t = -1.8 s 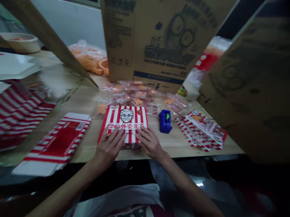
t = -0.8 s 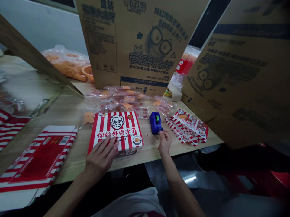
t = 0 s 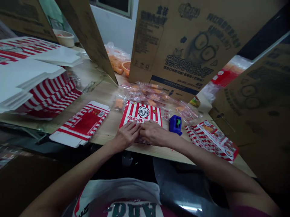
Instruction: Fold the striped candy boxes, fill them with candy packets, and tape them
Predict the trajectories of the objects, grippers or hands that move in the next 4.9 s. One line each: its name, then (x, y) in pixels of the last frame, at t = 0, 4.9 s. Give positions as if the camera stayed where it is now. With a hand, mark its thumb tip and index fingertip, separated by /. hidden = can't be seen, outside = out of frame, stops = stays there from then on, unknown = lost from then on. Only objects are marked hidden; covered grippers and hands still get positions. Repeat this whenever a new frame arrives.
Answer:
large red-and-white striped box with face logo: (141, 119) (139, 110)
brown printed cardboard divider: (88, 33) outside
right hand: (141, 136)/(143, 136) (132, 55)/(132, 61)

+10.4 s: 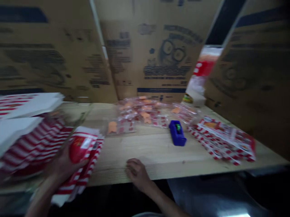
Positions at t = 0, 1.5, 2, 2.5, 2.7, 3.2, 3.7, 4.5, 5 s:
small red striped candy box: hidden (133, 193) (136, 195) (136, 199) (136, 201) (138, 198) (137, 200) (129, 183) (119, 200)
right hand: (126, 170)/(124, 168) (144, 168)/(142, 158) (145, 158)/(143, 158) (145, 164)/(144, 164) (144, 167)/(144, 166) (144, 162)/(147, 165) (149, 166)/(147, 162) (183, 137)/(182, 138) unknown

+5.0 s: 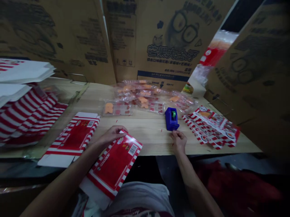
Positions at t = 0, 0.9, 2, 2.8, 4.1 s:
small red striped candy box: (114, 166) (115, 169) (124, 152) (120, 138) (121, 140)
clear candy packet with orange candy: (116, 108) (116, 108) (123, 122) (158, 140) hidden
left hand: (127, 135)/(126, 134) (125, 142)/(128, 140) (118, 170)/(131, 142) (125, 150)/(122, 128) (124, 155)/(124, 131)

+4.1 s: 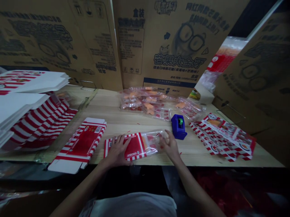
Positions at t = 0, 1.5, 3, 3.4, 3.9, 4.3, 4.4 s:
small red striped candy box: (127, 147) (126, 146) (136, 184) (135, 185) (135, 185) (135, 182) (137, 180)
left hand: (129, 163)/(130, 137) (133, 158)/(127, 135) (127, 160)/(129, 158) (127, 157)/(127, 159) (130, 159)/(131, 160) (128, 155)/(127, 156) (129, 155)/(129, 156)

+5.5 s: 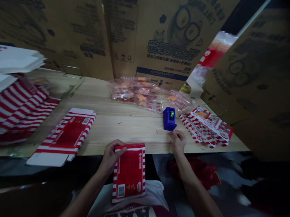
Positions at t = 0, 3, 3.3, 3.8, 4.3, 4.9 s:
small red striped candy box: (130, 171) hidden (216, 121) stops
small red striped candy box: (67, 135) (65, 133) (106, 135) (126, 149) (130, 151) (130, 159)
left hand: (126, 148)/(123, 148) (83, 133)/(65, 116) (110, 146)/(96, 120) (118, 141)/(119, 140) (117, 143)/(116, 132) (121, 140)/(122, 134)

